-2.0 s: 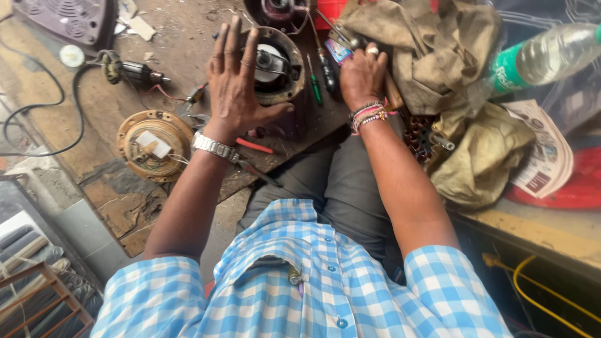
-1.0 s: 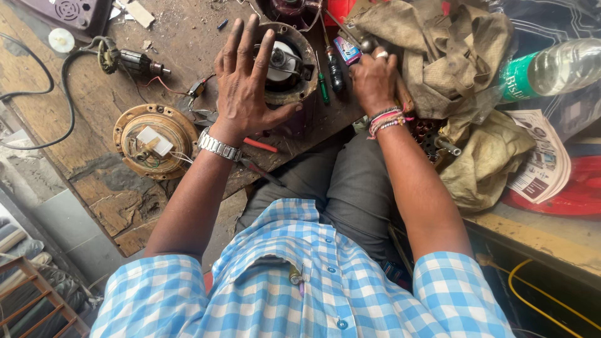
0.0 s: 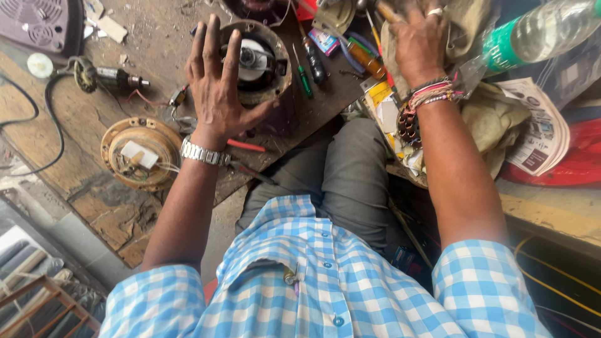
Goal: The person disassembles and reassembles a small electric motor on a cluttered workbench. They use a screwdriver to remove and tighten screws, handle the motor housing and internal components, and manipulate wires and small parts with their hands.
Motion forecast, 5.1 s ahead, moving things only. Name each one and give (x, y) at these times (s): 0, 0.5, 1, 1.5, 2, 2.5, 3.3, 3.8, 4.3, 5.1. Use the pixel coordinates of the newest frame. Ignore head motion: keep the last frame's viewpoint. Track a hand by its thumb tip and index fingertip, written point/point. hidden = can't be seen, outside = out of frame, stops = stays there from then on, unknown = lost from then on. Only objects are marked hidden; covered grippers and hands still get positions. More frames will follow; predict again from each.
wooden-handled hammer: (389, 13) (416, 20) (405, 24) stops
blue and pink matchbox: (323, 40) (323, 40) (323, 40) (323, 40) (323, 40) (347, 22) (353, 39) stops
black-handled screwdriver: (313, 60) (313, 60) (313, 60) (313, 60) (313, 60) (313, 60) (316, 47) (351, 20) (364, 24) hidden
khaki rag: (455, 33) (448, 29) (448, 29) (448, 29) (448, 29) (448, 29) (448, 29) (448, 29) (449, 24) (438, 26)
right hand: (396, 27)/(391, 28) (369, 33)/(367, 30) (355, 75)/(359, 64) (371, 64)/(379, 57) (321, 58)/(338, 40) (362, 31)/(368, 21) (317, 60)/(323, 36) (362, 27)/(366, 9) (374, 35)/(384, 17) (315, 46)/(306, 29)

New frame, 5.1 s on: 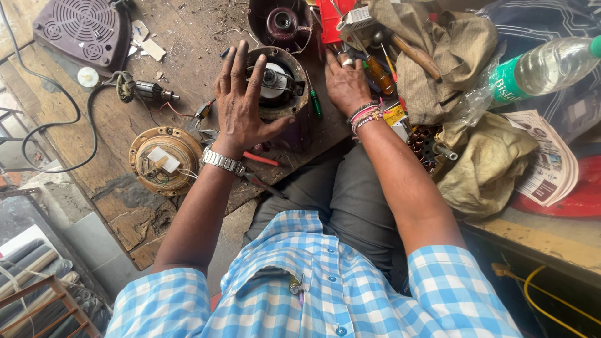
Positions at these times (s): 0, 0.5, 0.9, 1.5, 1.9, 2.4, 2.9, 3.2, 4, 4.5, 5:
blue and pink matchbox: (367, 69) (367, 69) (367, 69) (358, 106) (377, 58) (398, 29) stops
purple bowl-shaped motor cover: (281, 23) (281, 23) (281, 23) (281, 23) (281, 23) (281, 23) (245, 8) (180, 81) (186, 87) stops
small clear plastic bag: (328, 49) (325, 48) (334, 20) hidden hidden hidden hidden hidden hidden hidden hidden
left hand: (294, 118)/(262, 55) (296, 119)/(265, 56) (297, 119)/(266, 58) (296, 118)/(263, 57) (293, 118)/(261, 57) (251, 19)/(246, 25) (217, 3)/(212, 3) (155, 77)/(151, 66) (239, 58)/(179, 31) (273, 70)/(232, 33) (300, 122)/(281, 86)
right hand: (332, 74)/(324, 58) (326, 74)/(317, 63) (346, 27)/(340, 14) (360, 111)/(364, 95) (373, 81)/(381, 57) (332, 130)/(331, 115) (335, 126)/(334, 110) (336, 123)/(338, 108) (344, 106)/(348, 99) (343, 97)/(348, 93) (326, 89)/(330, 85)

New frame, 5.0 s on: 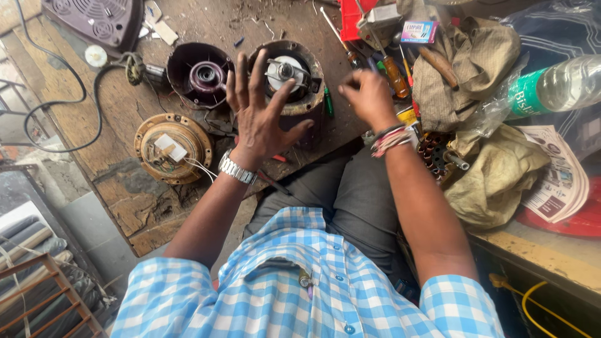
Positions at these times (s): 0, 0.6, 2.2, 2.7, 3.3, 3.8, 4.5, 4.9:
black-handled screwdriver: (354, 60) (354, 60) (354, 60) (354, 60) (356, 67) (333, 90) stops
khaki rag: (462, 70) (462, 70) (462, 70) (462, 70) (462, 70) (462, 70) (490, 69) (484, 68)
left hand: (309, 119)/(294, 81) (316, 118)/(300, 89) (259, 5)/outside outside (261, 19)/outside (280, 33)/(218, 2) (276, 36)/outside (276, 36)/outside
right hand: (337, 86)/(341, 83) (321, 80)/(320, 70) (352, 18)/(353, 15) outside (357, 83)/(367, 66) (351, 91)/(362, 77) (418, 86)/(414, 83) (396, 94)/(405, 86)

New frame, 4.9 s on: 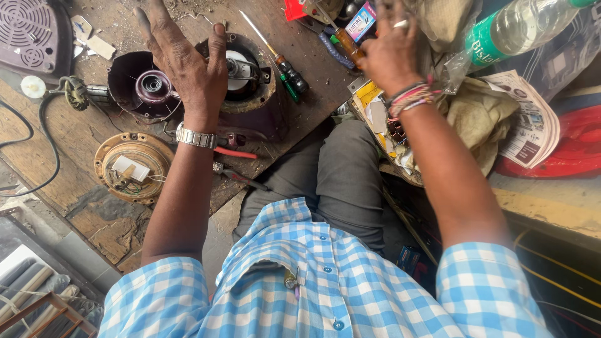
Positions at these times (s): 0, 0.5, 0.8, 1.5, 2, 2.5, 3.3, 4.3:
amber-handled screwdriver: (348, 45) (341, 39) (316, 83) stops
blue-handled pliers: (335, 50) (335, 50) (335, 50) (335, 50) (335, 50) (321, 34) (320, 55) (320, 55)
red plastic tray: (295, 9) (295, 9) (295, 9) (295, 9) outside outside stops
left hand: (220, 28)/outside (219, 28)/outside (221, 22)/outside (226, 23)/outside (228, 20)/outside (225, 20)/outside (219, 21)/outside (216, 57)/(196, 42)
right hand: (363, 64)/(369, 54) (359, 54)/(362, 42) (328, 95)/(336, 82) (299, 23)/(325, 3) outside (318, 44)/(333, 26) (357, 53)/(356, 46) (321, 49)/(325, 55)

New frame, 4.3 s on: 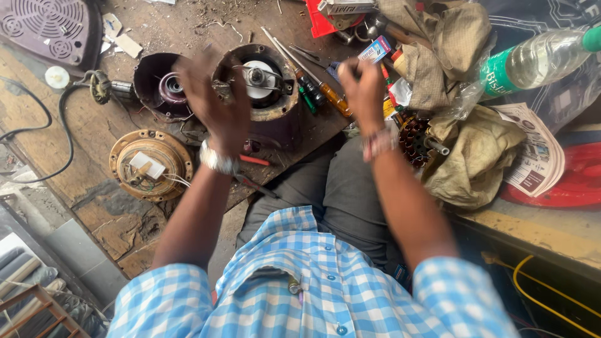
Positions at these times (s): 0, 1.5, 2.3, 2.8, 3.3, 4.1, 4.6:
left hand: (239, 65)/(223, 49) (224, 64)/(221, 67) (220, 63)/(218, 65) (231, 7)/outside (247, 2)/outside (195, 19)/outside (242, 51)/(206, 19)
right hand: (338, 65)/(341, 72) (324, 136)/(328, 130) (344, 119)/(348, 109) (335, 113)/(338, 94) (336, 113)/(339, 96) (336, 112)/(343, 96) (339, 105)/(344, 94)

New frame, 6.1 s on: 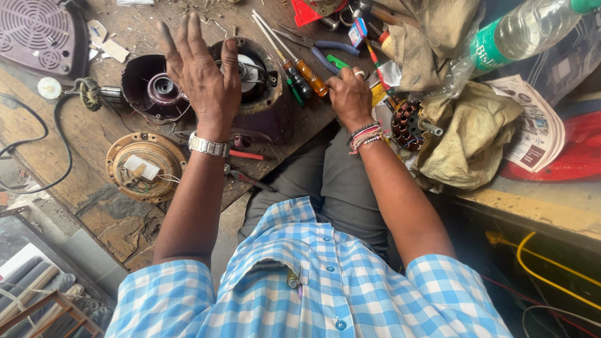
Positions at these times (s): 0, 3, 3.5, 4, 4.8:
khaki rag: (427, 39) (420, 55) (416, 35) (445, 31) (445, 31)
small cream bottle with red nozzle: (386, 40) (386, 40) (386, 40) (382, 42) (339, 91)
right hand: (330, 88)/(328, 83) (414, 40)/(424, 17) (414, 46)/(431, 41) (380, 47)/(390, 21) (346, 44)/(344, 25)

